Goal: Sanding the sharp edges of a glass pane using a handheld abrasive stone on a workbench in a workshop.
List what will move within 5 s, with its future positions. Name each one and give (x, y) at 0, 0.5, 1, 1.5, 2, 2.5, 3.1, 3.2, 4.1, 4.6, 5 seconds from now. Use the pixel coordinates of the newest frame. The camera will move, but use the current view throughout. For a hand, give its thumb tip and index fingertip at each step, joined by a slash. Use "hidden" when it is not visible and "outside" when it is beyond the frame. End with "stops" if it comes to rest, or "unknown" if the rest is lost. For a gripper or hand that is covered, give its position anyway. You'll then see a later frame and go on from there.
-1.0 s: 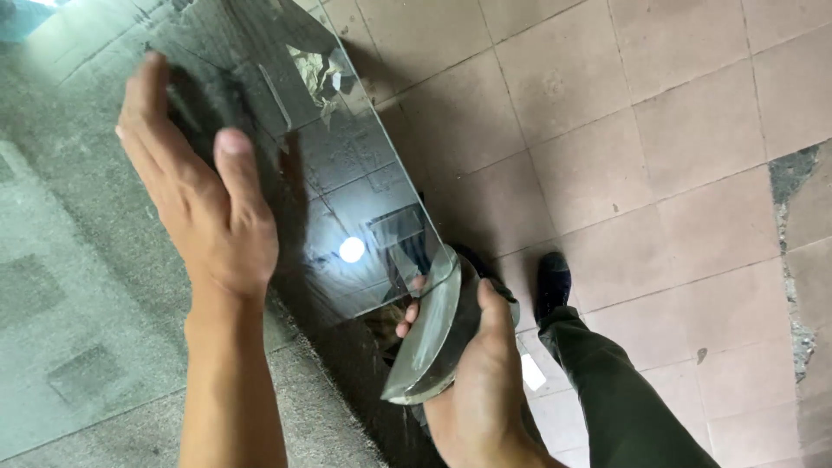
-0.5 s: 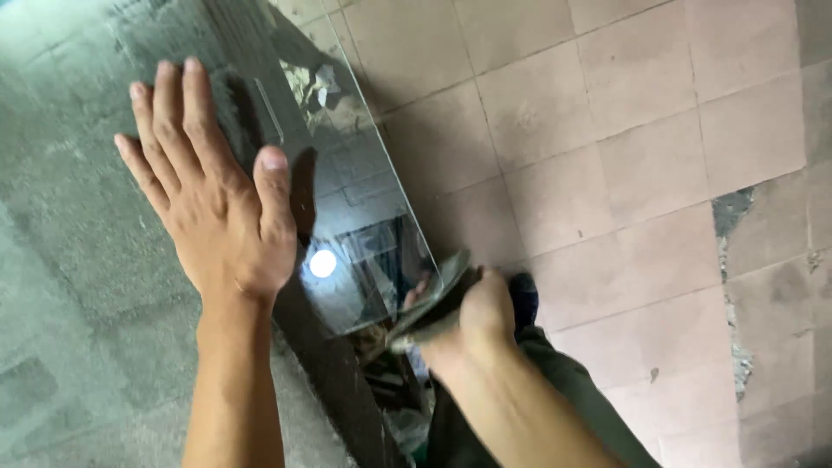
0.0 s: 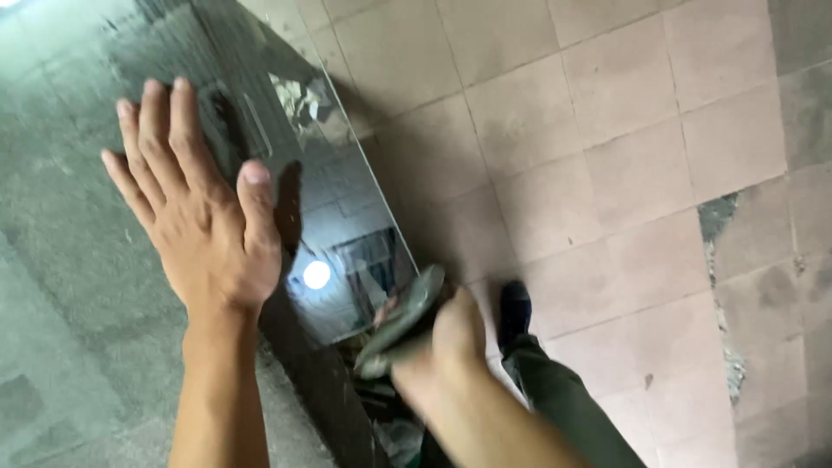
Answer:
half-round grey abrasive stone: (403, 322) (411, 317) (482, 375) (489, 360) (450, 336) (435, 326) (408, 297) (400, 297) (404, 328) (431, 309) (426, 285)
left hand: (246, 163)/(172, 79) (246, 162)/(178, 78) (427, 307)/(401, 303) (432, 287)/(402, 293) (429, 259)/(370, 235) (218, 127)/(126, 53) (213, 125)/(108, 54) (202, 125)/(101, 51) (199, 119)/(115, 52) (199, 115)/(118, 48) (204, 121)/(137, 53)
right hand: (445, 293)/(414, 280) (454, 275)/(411, 259) (507, 332)/(461, 324) (520, 324)/(474, 304) (482, 320)/(446, 295) (466, 288)/(438, 257) (409, 301)/(424, 256) (398, 309)/(417, 265) (407, 328)/(434, 280) (441, 291)/(446, 259) (458, 263)/(411, 233)

